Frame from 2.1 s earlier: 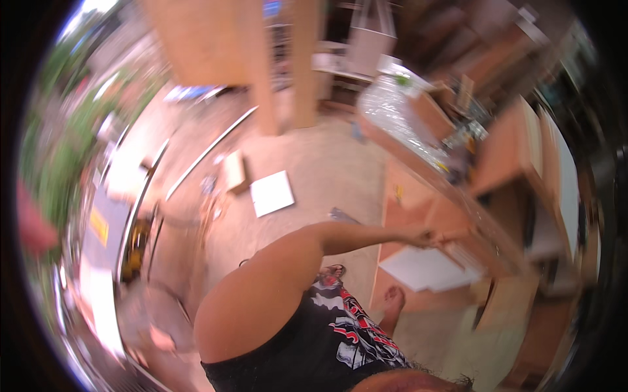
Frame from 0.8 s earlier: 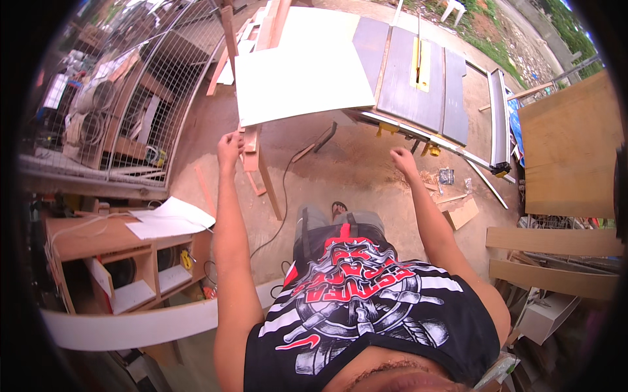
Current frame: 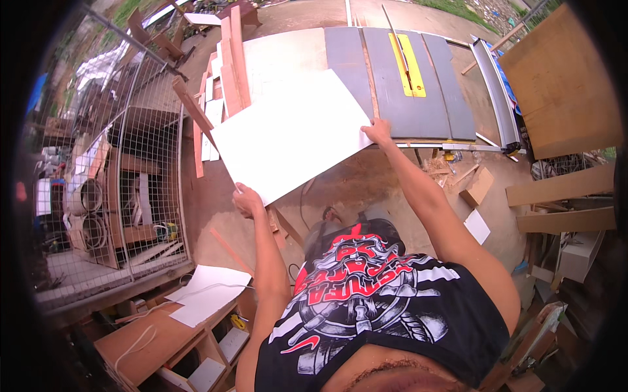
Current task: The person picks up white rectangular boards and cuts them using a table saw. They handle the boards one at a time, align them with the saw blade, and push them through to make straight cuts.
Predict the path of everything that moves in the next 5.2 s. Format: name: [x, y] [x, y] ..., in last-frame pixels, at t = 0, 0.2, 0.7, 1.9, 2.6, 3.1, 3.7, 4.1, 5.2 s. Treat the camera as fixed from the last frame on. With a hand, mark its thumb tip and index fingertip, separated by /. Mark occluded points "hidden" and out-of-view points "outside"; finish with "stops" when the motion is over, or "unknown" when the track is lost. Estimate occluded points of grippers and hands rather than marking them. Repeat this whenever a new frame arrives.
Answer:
white rectangular board with brown underside: [291, 134] [303, 135] [441, 130] [455, 129] [467, 127] [468, 126] [464, 129] [463, 133] [472, 120]
left hand: [238, 184]/[238, 191] [235, 192]/[239, 199] [357, 164]/[355, 170] [395, 151]/[396, 158] [357, 164]/[351, 152] [352, 146]/[348, 139] [353, 148]/[350, 143] [445, 191]/[446, 198] [449, 167]/[453, 177]
right hand: [361, 129]/[371, 125] [370, 139]/[377, 139] [470, 153]/[476, 151] [460, 114]/[464, 102] [457, 116]/[462, 103] [457, 114]/[462, 102] [457, 114]/[461, 101] [458, 115]/[463, 103] [456, 103]/[459, 90]

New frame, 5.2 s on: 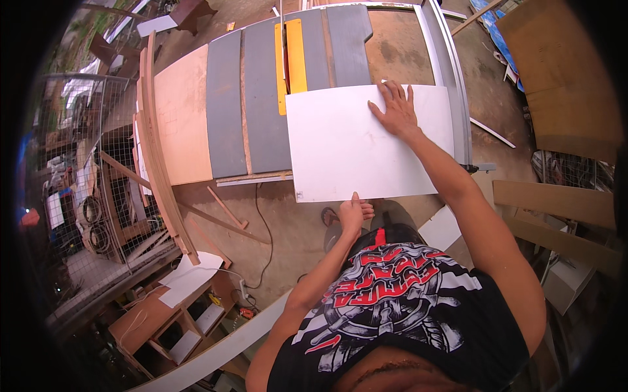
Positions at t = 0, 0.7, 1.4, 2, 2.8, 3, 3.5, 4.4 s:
white rectangular board with brown underside: [371, 143] [370, 128] [368, 117] [367, 106] [365, 92] [366, 89] [366, 83] [368, 80]
left hand: [355, 193]/[365, 201] [355, 178]/[367, 189] [353, 167]/[363, 177] [351, 156]/[360, 167] [347, 141]/[358, 151] [346, 137]/[356, 147] [344, 128]/[354, 138] [373, 109]/[363, 90]
right hand: [373, 104]/[382, 82] [373, 89]/[382, 69] [370, 78]/[378, 59] [367, 68]/[375, 50] [364, 57]/[371, 39] [364, 53]/[370, 35] [364, 47]/[368, 30] [377, 133]/[371, 92]

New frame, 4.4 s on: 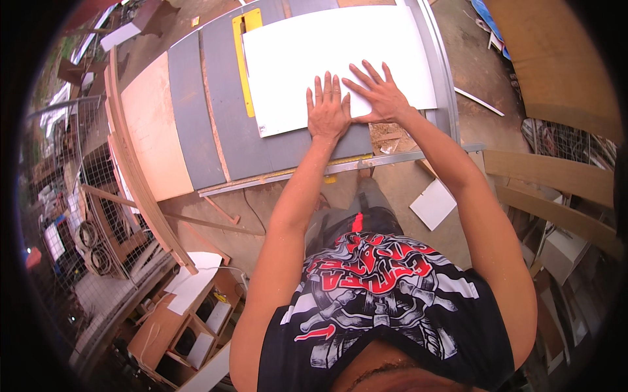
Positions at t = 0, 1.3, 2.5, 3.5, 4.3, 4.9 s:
white rectangular board with brown underside: [339, 67] [336, 50] [333, 29] [329, 16] [320, 8] [321, 5]
left hand: [348, 97]/[336, 77] [340, 77]/[333, 56] [335, 56]/[328, 37] unknown
right hand: [355, 122]/[345, 79] [350, 103]/[340, 61] unknown

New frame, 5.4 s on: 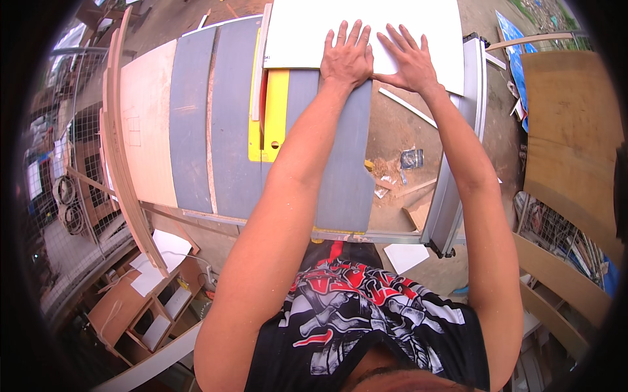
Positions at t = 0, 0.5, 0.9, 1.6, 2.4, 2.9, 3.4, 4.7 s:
white rectangular board with brown underside: [365, 32] [365, 23] [367, 16] outside outside outside outside outside
right hand: [374, 79]/[380, 35] [374, 65]/[379, 24] [375, 53]/[380, 13] [375, 46]/[382, 8] [390, 33]/[396, 2] [400, 28]/[399, 3] [403, 20]/[399, 4] outside

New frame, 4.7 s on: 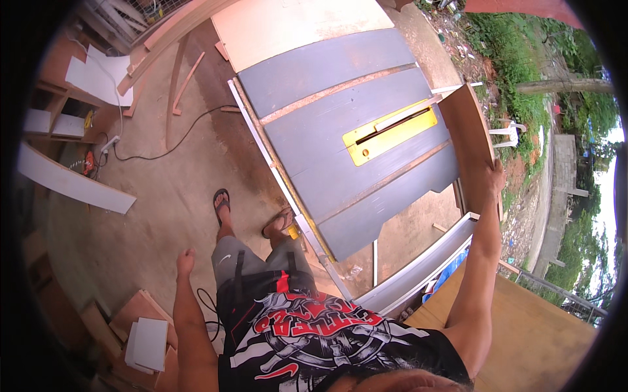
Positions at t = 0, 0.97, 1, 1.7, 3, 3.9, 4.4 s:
white rectangular board with brown underside: [471, 147] [309, 158] [288, 164] [92, 256] [110, 320] [146, 384] outside
left hand: [190, 250]/[188, 251] [164, 103]/[177, 80] [159, 115]/[173, 101] [75, 283]/[78, 277] [134, 353]/[141, 357] outside outside
right hand: [488, 162]/[493, 158] [491, 213]/[498, 201] [461, 208]/[474, 195] [65, 209]/[72, 182] [93, 310]/[86, 300] [123, 373]/[115, 364] outside

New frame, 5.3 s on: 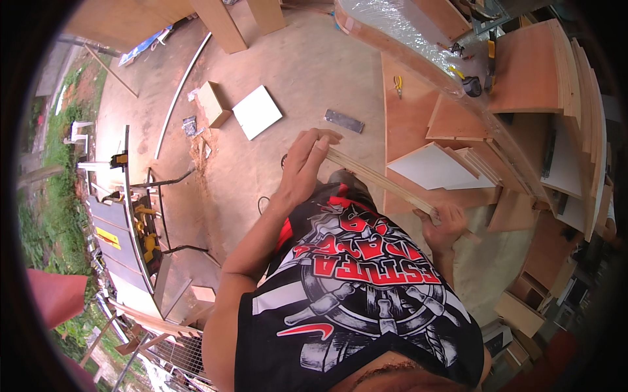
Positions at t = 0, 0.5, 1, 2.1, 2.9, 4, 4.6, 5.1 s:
white rectangular board with brown underside: [383, 184] [344, 184] [305, 170] [276, 153] [294, 67] [361, 15] [363, 12] [363, 10]
left hand: [324, 141]/[336, 142] [286, 151]/[301, 158] [238, 144]/[258, 150] [204, 142]/[220, 137] [197, 60]/[207, 46] outside outside outside
right hand: [417, 210]/[434, 207] [405, 219]/[419, 215] [365, 195]/[382, 189] [312, 191]/[312, 183] [397, 88]/[388, 94] [408, 68]/[397, 69] [408, 60]/[397, 61] [404, 65]/[388, 71]

